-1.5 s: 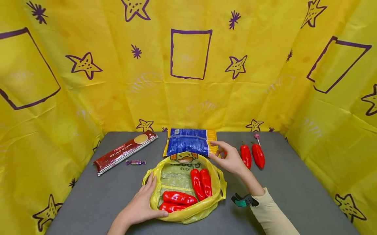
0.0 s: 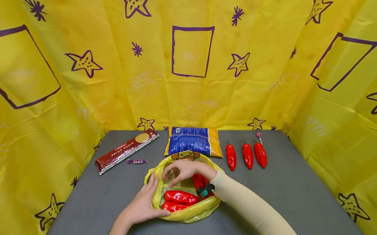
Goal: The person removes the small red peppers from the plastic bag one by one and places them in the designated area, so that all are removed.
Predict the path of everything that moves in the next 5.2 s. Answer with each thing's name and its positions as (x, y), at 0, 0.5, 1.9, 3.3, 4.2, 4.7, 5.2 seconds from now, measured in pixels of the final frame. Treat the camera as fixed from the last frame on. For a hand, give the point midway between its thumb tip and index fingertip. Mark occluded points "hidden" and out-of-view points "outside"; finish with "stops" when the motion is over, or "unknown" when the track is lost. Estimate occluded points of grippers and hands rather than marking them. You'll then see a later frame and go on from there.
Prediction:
small red pepper: (181, 197) (182, 198) (182, 195) (188, 187) (199, 172) (212, 168) (235, 164)
right hand: (163, 186) (166, 196) (167, 197) (172, 187) (186, 168) (200, 161) (228, 156)

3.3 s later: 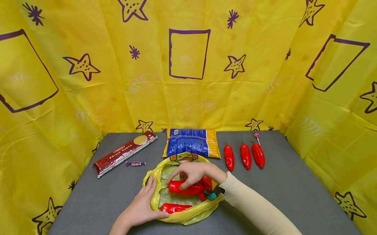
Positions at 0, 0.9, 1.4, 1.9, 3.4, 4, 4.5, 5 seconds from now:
small red pepper: (186, 188) (197, 173) (210, 169) (233, 165) (276, 158) (272, 154) stops
right hand: (171, 188) (184, 169) (198, 161) (226, 156) (275, 149) (272, 146) (272, 147) (273, 144)

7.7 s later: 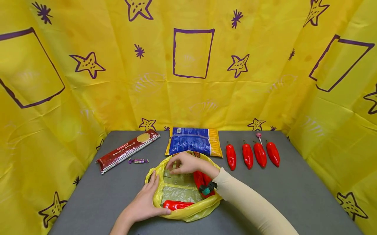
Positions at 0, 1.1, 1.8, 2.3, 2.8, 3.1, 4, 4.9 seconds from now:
small red pepper: (177, 205) (179, 205) (180, 203) (182, 200) (184, 195) (185, 192) (190, 175) (218, 168)
right hand: (166, 173) (167, 203) (166, 206) (167, 202) (169, 196) (171, 192) (178, 166) (212, 158)

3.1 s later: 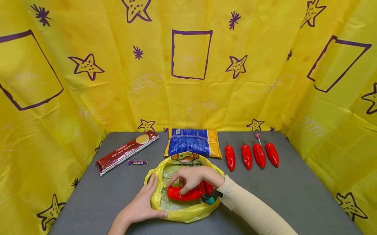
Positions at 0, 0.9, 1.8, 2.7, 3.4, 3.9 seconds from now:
small red pepper: (184, 193) (189, 176) (217, 169) (243, 183) stops
right hand: (170, 193) (177, 167) (211, 159) (240, 173) stops

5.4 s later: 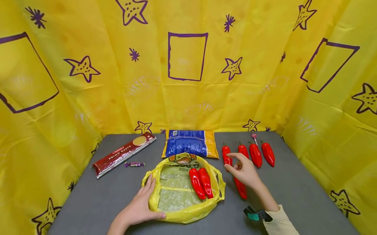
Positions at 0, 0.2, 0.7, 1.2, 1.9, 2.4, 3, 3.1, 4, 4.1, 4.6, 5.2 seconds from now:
small red pepper: (197, 183) (197, 183) (197, 183) (197, 183) (196, 185) (193, 184) (189, 184) (189, 183) (187, 179) (187, 178) (187, 175) (190, 168)
right hand: (224, 163) (214, 159) (195, 153) (184, 159) (186, 170) (185, 176) (180, 176) (179, 175) (179, 169) (179, 169) (180, 164) (184, 157)

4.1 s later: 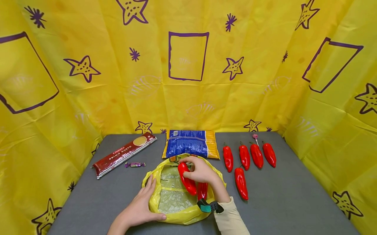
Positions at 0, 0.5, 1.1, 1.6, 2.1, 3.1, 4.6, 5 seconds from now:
small red pepper: (187, 179) (187, 175) (190, 168) (202, 168) (222, 172) (259, 185) stops
right hand: (179, 169) (180, 165) (184, 158) (197, 155) (218, 161) (255, 175) stops

